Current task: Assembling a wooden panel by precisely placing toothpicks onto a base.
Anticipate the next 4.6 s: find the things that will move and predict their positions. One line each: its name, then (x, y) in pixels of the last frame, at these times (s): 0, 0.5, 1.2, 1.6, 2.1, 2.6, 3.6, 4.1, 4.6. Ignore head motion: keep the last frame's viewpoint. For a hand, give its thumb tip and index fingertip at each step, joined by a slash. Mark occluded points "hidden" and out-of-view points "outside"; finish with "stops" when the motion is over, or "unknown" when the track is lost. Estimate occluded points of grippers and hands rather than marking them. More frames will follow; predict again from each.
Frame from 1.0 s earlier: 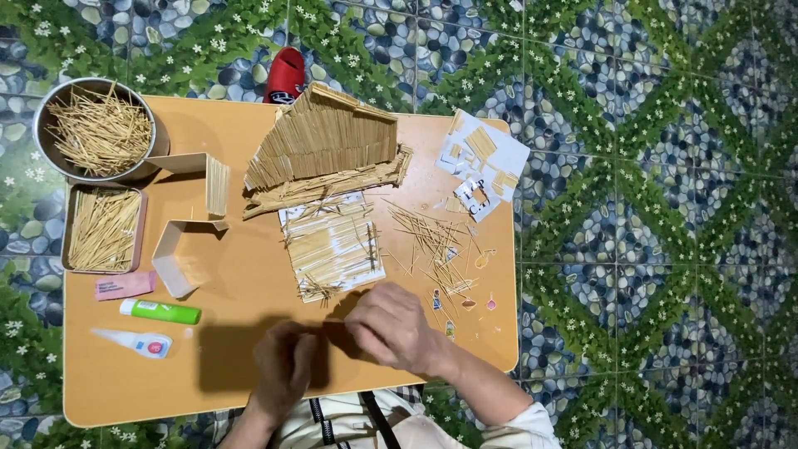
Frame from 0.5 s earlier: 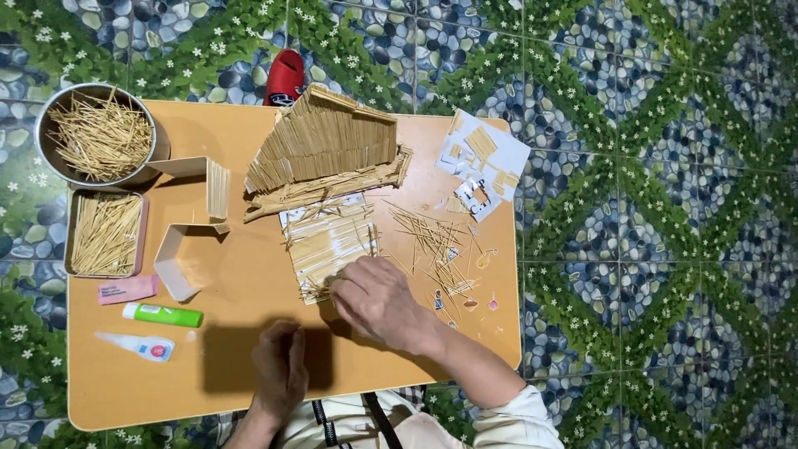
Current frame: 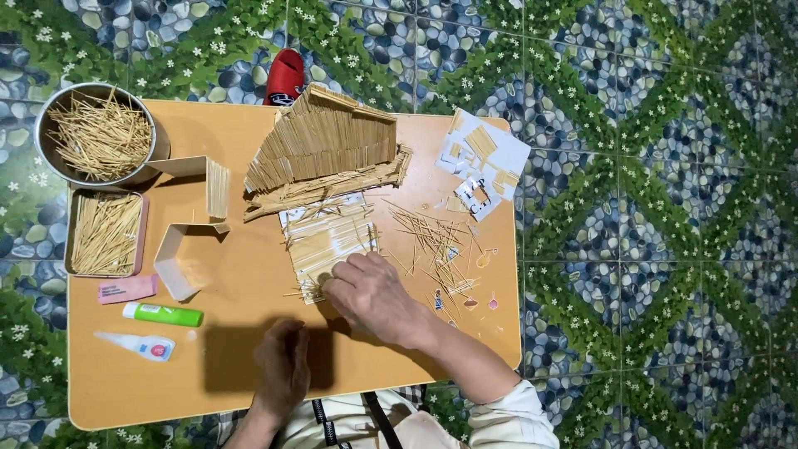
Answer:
single toothpick: (307, 292) (322, 327) (325, 287) (319, 283) (317, 285) (326, 288) (326, 290) (331, 284) (328, 282)
left hand: (302, 333)/(299, 326) (324, 344)/(325, 341) (310, 334)/(304, 327) (312, 332)/(309, 327) (309, 331)/(305, 323) (277, 293)/(284, 272) (281, 287)/(287, 257) (294, 290)/(313, 277) (293, 288)/(313, 274)
right hand: (333, 284)/(334, 286) (326, 331)/(353, 342) (338, 288)/(346, 289) (329, 284)/(335, 282) (337, 293)/(330, 285) (354, 279)/(354, 275) (352, 279)/(353, 274) (353, 278)/(354, 278) (352, 273)/(349, 272)

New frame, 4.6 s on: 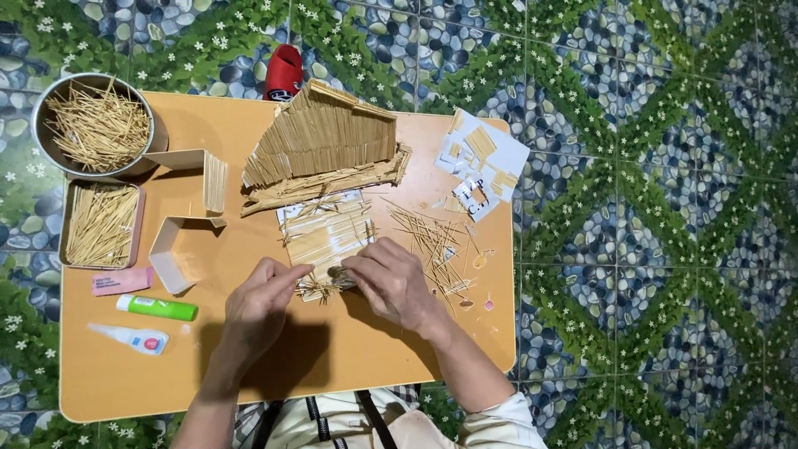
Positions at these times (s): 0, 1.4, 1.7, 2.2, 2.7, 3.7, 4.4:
toothpick-covered white panel: (328, 243) (328, 243) (328, 243) (331, 245) (329, 245) (319, 247) (281, 255)
left hand: (289, 283)/(309, 269) (277, 293)/(281, 273) (262, 301)/(251, 259) (271, 282)/(266, 245) (283, 246)/(286, 223) (265, 249)/(265, 227) (224, 270)/(223, 237)
right hand: (348, 269)/(345, 267) (340, 267)/(321, 262) (374, 237)/(365, 229) (370, 241)/(372, 215) (377, 228)/(372, 214) (412, 218)/(401, 225) (352, 306)/(354, 309)

